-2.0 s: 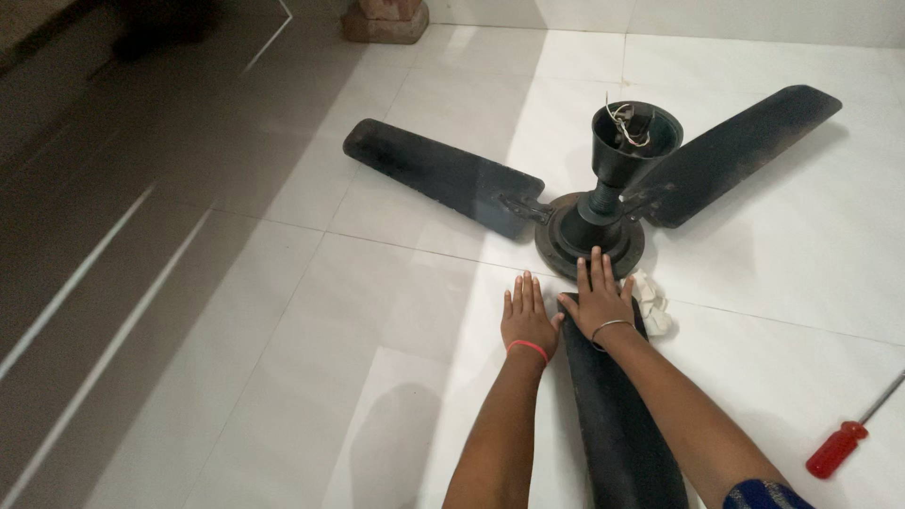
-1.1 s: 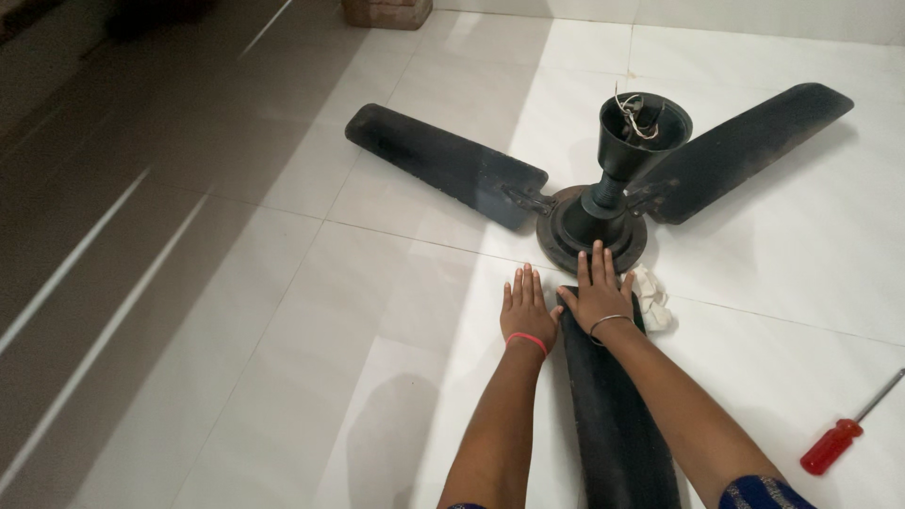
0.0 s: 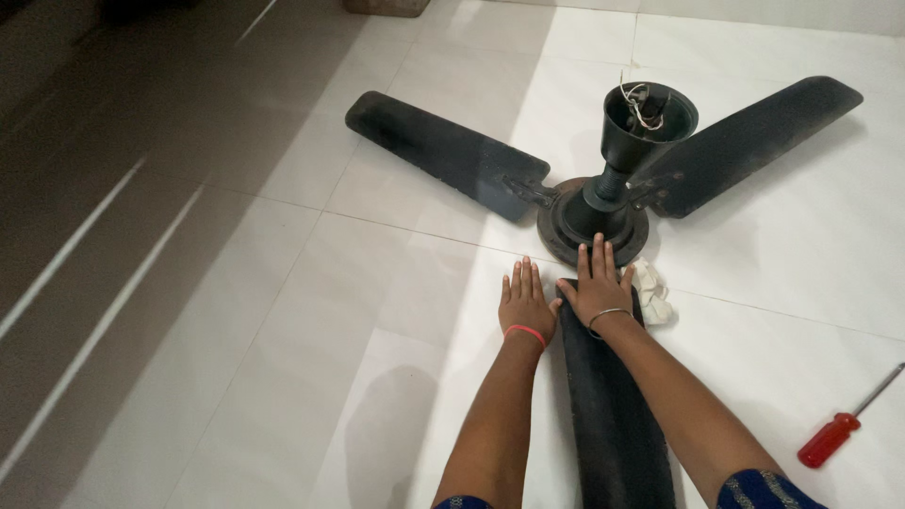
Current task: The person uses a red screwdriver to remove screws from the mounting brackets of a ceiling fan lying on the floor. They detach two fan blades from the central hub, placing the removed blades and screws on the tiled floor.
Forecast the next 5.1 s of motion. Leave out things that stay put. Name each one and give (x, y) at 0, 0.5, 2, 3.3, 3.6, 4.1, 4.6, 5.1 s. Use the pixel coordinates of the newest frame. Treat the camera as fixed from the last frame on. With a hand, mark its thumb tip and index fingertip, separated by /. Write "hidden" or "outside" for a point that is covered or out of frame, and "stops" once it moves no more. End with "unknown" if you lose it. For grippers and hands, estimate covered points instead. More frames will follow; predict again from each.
red-handled screwdriver: (846, 423) (846, 423) (846, 423) (846, 423) (845, 396) (707, 293) (693, 261) (646, 237)
white cloth: (652, 293) (652, 293) (622, 280) hidden hidden hidden hidden hidden
left hand: (561, 298)/(535, 264) (556, 296)/(533, 262) (557, 332)/(570, 285) (626, 326)/(614, 267) (623, 338)/(597, 279) (628, 364)/(587, 277) (620, 371)/(587, 287) (617, 359)/(573, 285)
right hand: (559, 280)/(584, 243) (553, 280)/(579, 244) (609, 311)/(623, 279) (750, 331)/(768, 322) (783, 384)/(814, 388) (718, 282)/(710, 281) (705, 265)/(710, 256) (662, 240)/(652, 222)

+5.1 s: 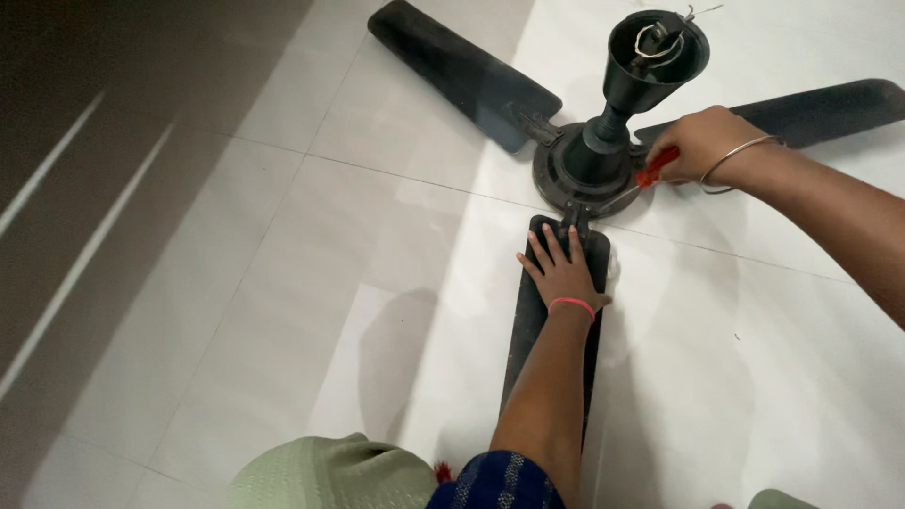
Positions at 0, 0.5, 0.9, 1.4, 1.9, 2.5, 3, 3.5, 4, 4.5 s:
red-handled screwdriver: (646, 177) (641, 171) (640, 164) (646, 175) (632, 162) (624, 163) (619, 169) (615, 168) (629, 167) (604, 186)
left hand: (609, 303)/(569, 229) (613, 302)/(575, 223) (616, 301)/(573, 221) (611, 290)/(560, 215) (606, 293)/(554, 214) stops
right hand: (663, 180)/(654, 161) (663, 173)/(655, 156) (663, 168)/(657, 150) (671, 184)/(657, 163) (668, 171)/(674, 167) (639, 141)/(640, 144) (634, 139)/(631, 132) (631, 152)/(631, 141) (649, 156)/(649, 153) (613, 183)/(610, 178)

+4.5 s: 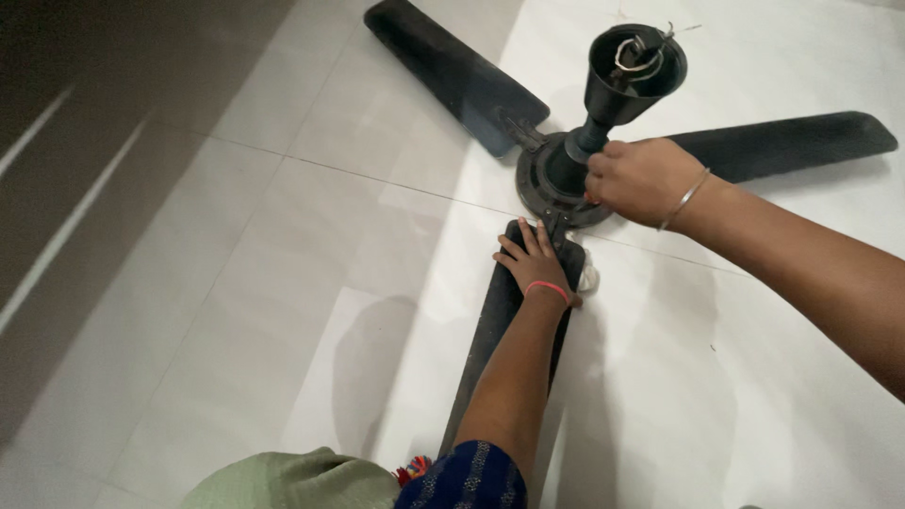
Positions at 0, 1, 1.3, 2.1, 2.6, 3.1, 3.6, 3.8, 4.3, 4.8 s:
red-handled screwdriver: (588, 198) (620, 189) (608, 187) (600, 186) (603, 195) (587, 187) (595, 183) (609, 175) (613, 167) (607, 164)
right hand: (597, 194)/(594, 190) (625, 193)/(664, 187) (617, 172)/(625, 159) (617, 166)/(616, 156) (613, 192)/(648, 172) (581, 177)/(591, 144) (603, 181)/(605, 148) (620, 152)/(621, 139) (632, 148)/(643, 138) (639, 143)/(637, 115)

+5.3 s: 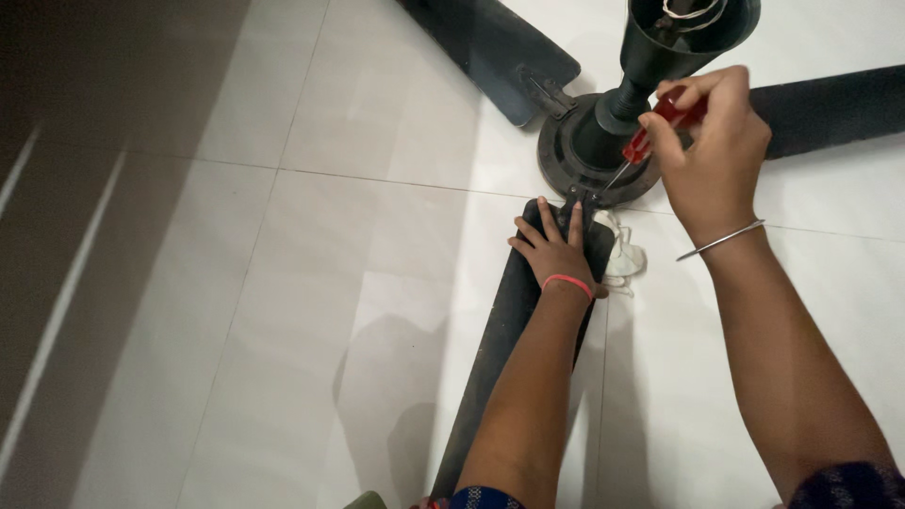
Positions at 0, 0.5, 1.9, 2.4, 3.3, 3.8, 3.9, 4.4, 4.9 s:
red-handled screwdriver: (638, 148) (644, 141) (640, 150) (622, 148) (606, 138) (614, 139) (620, 135) (600, 146) (602, 144)
right hand: (646, 106)/(686, 97) (683, 113)/(679, 80) (642, 136)/(668, 86) (637, 131)/(656, 83) (633, 117)/(625, 96) (615, 94)/(651, 72) (629, 88)/(668, 74) (592, 130)/(615, 79) (600, 127)/(617, 82)

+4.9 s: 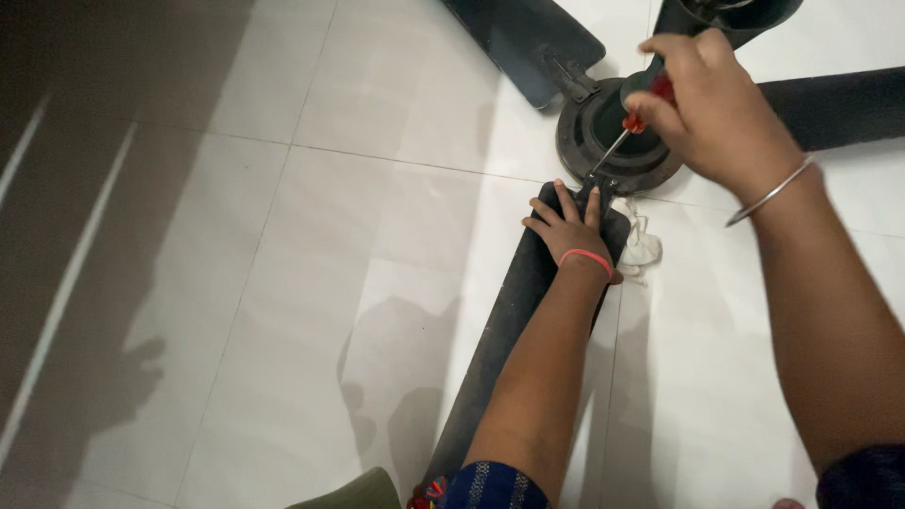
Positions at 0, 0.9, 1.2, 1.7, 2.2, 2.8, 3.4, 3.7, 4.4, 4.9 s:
right hand: (634, 104)/(654, 56) (645, 100)/(637, 68) (686, 72)/(664, 54) (647, 96)/(661, 65) (648, 100)/(642, 70) (652, 92)/(648, 70) (640, 96)/(661, 70) (666, 85)/(661, 63) (641, 88)/(667, 56) (624, 95)/(642, 88)

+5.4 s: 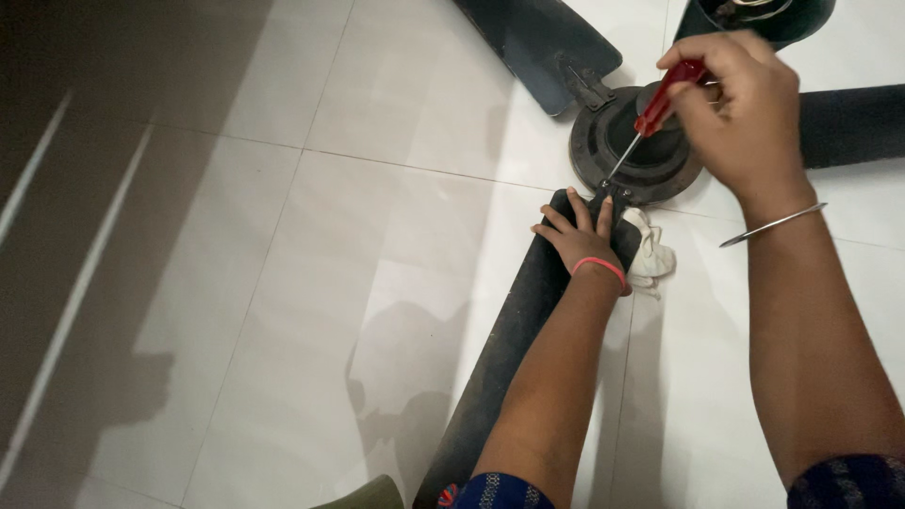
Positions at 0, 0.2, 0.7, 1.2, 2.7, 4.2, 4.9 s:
red-handled screwdriver: (648, 124) (652, 139) (636, 128) (638, 127) (726, 166) hidden (733, 280)
small metal screw: (605, 184) (603, 183) (603, 183) (600, 184) (634, 236) (705, 426) (705, 426)
left hand: (626, 297)/(607, 197) (625, 295)/(606, 196) (620, 293)/(605, 197) (617, 295)/(604, 198) (636, 266)/(599, 188) (630, 198)/(629, 188) (632, 203)/(616, 191)
right hand: (684, 84)/(670, 70) (642, 91)/(693, 69) (650, 99)/(650, 67) (660, 97)/(654, 68) (814, 113)/(796, 86) (682, 255)/(670, 236) (699, 377)/(682, 360)

